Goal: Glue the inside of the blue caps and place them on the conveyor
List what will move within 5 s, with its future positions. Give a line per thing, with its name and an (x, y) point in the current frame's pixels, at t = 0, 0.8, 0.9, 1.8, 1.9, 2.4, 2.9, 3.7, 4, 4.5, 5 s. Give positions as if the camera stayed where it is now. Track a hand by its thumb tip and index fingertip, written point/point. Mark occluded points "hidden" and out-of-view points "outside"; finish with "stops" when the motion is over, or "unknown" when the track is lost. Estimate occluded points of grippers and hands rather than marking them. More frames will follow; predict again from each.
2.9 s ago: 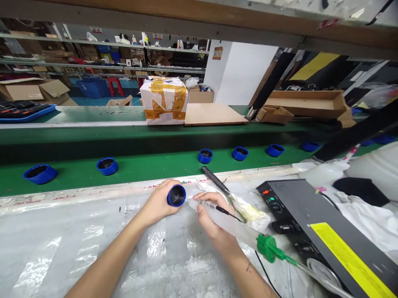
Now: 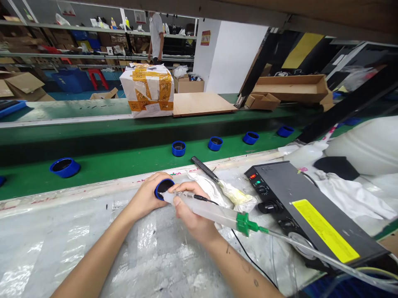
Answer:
glue syringe with green adapter: (210, 211) (212, 209) (213, 208) (220, 211) (220, 213) (216, 210) (219, 205) (215, 210) (224, 207) (214, 214) (213, 215)
blue cap: (164, 190) (167, 190) (166, 190) (158, 192) (158, 191) (161, 191) (159, 190) (98, 158) stops
blue cap: (178, 148) (178, 148) (178, 148) (178, 148) (178, 148) (178, 148) (178, 148) (158, 149) (158, 193) (155, 195) (157, 196)
left hand: (171, 198)/(173, 183) (171, 196)/(174, 183) (171, 195)/(174, 182) (170, 194)/(173, 182) (170, 195)/(173, 181) (170, 195)/(172, 182) (167, 193)/(167, 175) (164, 156)/(157, 145) (167, 195)/(166, 177) (167, 198)/(166, 181) (168, 198)/(167, 181)
right hand: (175, 198)/(176, 194) (179, 191)/(180, 185) (179, 190)/(181, 185) (186, 188)/(187, 184) (186, 189)/(186, 185) (187, 191)/(186, 187) (189, 188)/(191, 183) (190, 188)/(188, 182) (191, 188)/(190, 182) (184, 196)/(183, 192) (183, 197)/(182, 194)

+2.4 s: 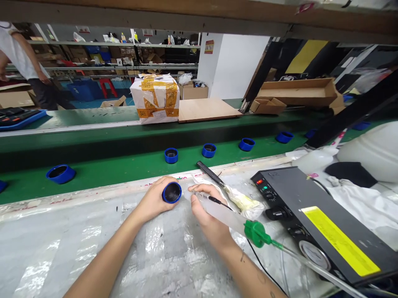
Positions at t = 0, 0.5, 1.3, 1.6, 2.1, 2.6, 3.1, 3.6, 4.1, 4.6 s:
glue syringe with green adapter: (223, 214) (225, 209) (222, 215) (230, 211) (220, 218) (219, 219) (219, 220) (217, 222) (217, 224) (214, 228)
blue cap: (172, 193) (169, 192) (96, 171) stops
blue cap: (171, 156) (171, 156) (165, 154) (168, 195) (166, 196) (168, 197) stops
left hand: (176, 199)/(179, 186) (174, 197)/(173, 179) (170, 161)/(164, 150) (173, 199)/(173, 181) (173, 202)/(172, 185) (174, 202)/(173, 185) (174, 203)/(174, 186) (172, 204)/(174, 188) stops
right hand: (193, 195)/(192, 191) (196, 192)/(197, 187) (197, 192)/(195, 186) (197, 192)/(196, 186) (190, 200)/(189, 196) (190, 201)/(188, 198) (188, 205)/(186, 201) (184, 209)/(183, 206) (183, 211)/(181, 208) (180, 213)/(177, 210)

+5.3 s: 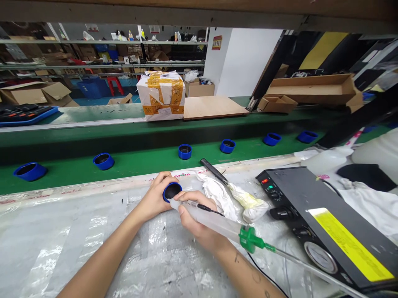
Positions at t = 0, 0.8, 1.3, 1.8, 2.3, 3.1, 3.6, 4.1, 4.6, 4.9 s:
glue syringe with green adapter: (215, 223) (216, 223) (217, 221) (219, 220) (222, 217) (224, 222) (223, 220) (222, 217) (224, 214) (229, 213)
blue cap: (172, 193) (174, 192) (174, 192) (174, 193) (174, 192) (172, 192) (172, 191) (172, 191) (171, 189) (139, 161)
left hand: (175, 200)/(179, 185) (174, 199)/(179, 185) (174, 198)/(179, 185) (176, 199)/(179, 185) (177, 197)/(179, 184) (178, 197)/(179, 183) (177, 197)/(179, 183) (177, 196)/(179, 183) (177, 196)/(177, 181) (150, 165)/(138, 159)
right hand: (181, 206)/(178, 202) (181, 205)/(179, 198) (181, 202)/(182, 195) (184, 198)/(185, 191) (187, 196)/(189, 189) (192, 195)/(191, 189) (191, 196)/(190, 192) (192, 195)/(190, 191) (193, 194)/(192, 189) (200, 189)/(199, 182)

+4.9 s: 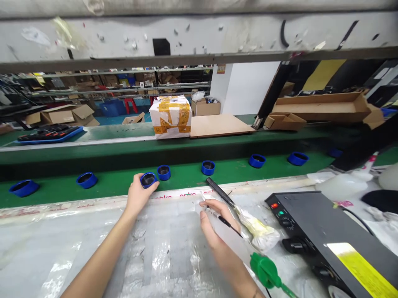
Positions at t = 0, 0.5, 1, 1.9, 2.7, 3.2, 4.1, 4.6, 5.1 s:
glue syringe with green adapter: (233, 240) (233, 237) (244, 237) (231, 238) (226, 240) (224, 242) (221, 246) (221, 244) (223, 242)
blue cap: (148, 180) (125, 181) stops
blue cap: (164, 172) (171, 172) (176, 208) (175, 210) (174, 210) (175, 209) (177, 212) stops
left hand: (157, 183)/(147, 176) (169, 179)/(167, 165) (176, 218)/(183, 198) (177, 220)/(185, 200) (177, 220)/(186, 204) (177, 220)/(186, 204) (182, 221)/(188, 206) stops
right hand: (203, 212)/(203, 204) (208, 209)/(209, 201) (207, 213)/(206, 210) (198, 219)/(197, 216) (194, 223)/(193, 220) (191, 225)/(190, 221) (187, 224)/(187, 219) (187, 222)/(188, 215) (189, 219)/(190, 213)

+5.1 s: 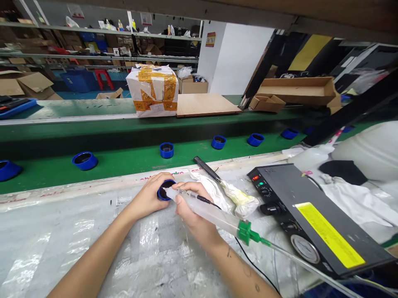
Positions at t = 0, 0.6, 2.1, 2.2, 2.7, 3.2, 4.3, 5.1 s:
glue syringe with green adapter: (213, 214) (215, 214) (219, 215) (218, 215) (217, 213) (215, 217) (228, 203) (217, 205)
blue cap: (166, 190) (166, 190) (163, 189) (162, 189) (165, 188) (119, 154) (92, 157) (92, 157)
blue cap: (167, 150) (167, 150) (167, 150) (167, 150) (167, 150) (167, 150) (169, 183) (171, 185)
left hand: (170, 198)/(175, 184) (170, 197)/(176, 183) (163, 200)/(174, 182) (163, 200)/(174, 182) (164, 198)/(173, 180) (131, 159)/(116, 151) (169, 193)/(176, 176) (170, 194)/(178, 179)
right hand: (177, 196)/(179, 190) (181, 192)/(182, 186) (188, 193)/(186, 188) (188, 194)/(185, 190) (189, 192)/(185, 187) (191, 190)/(190, 182) (196, 187)/(194, 184) (191, 192)/(188, 189)

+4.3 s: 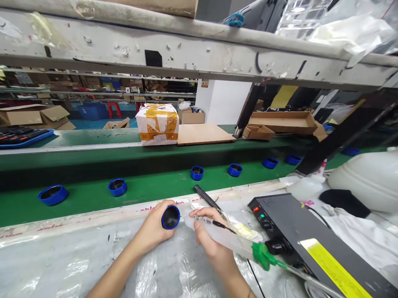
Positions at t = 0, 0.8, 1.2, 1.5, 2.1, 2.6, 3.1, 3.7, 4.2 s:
glue syringe with green adapter: (229, 239) (217, 242) (218, 245) (217, 246) (217, 247) (218, 245) (216, 247) (216, 245) (217, 243)
right hand: (196, 220)/(195, 217) (192, 226)/(189, 223) (190, 229)/(187, 226) (187, 232)/(184, 229) (184, 234)/(182, 229) (182, 233)/(181, 227) (181, 231)/(181, 223) (181, 225)/(182, 218) (185, 220)/(187, 216)

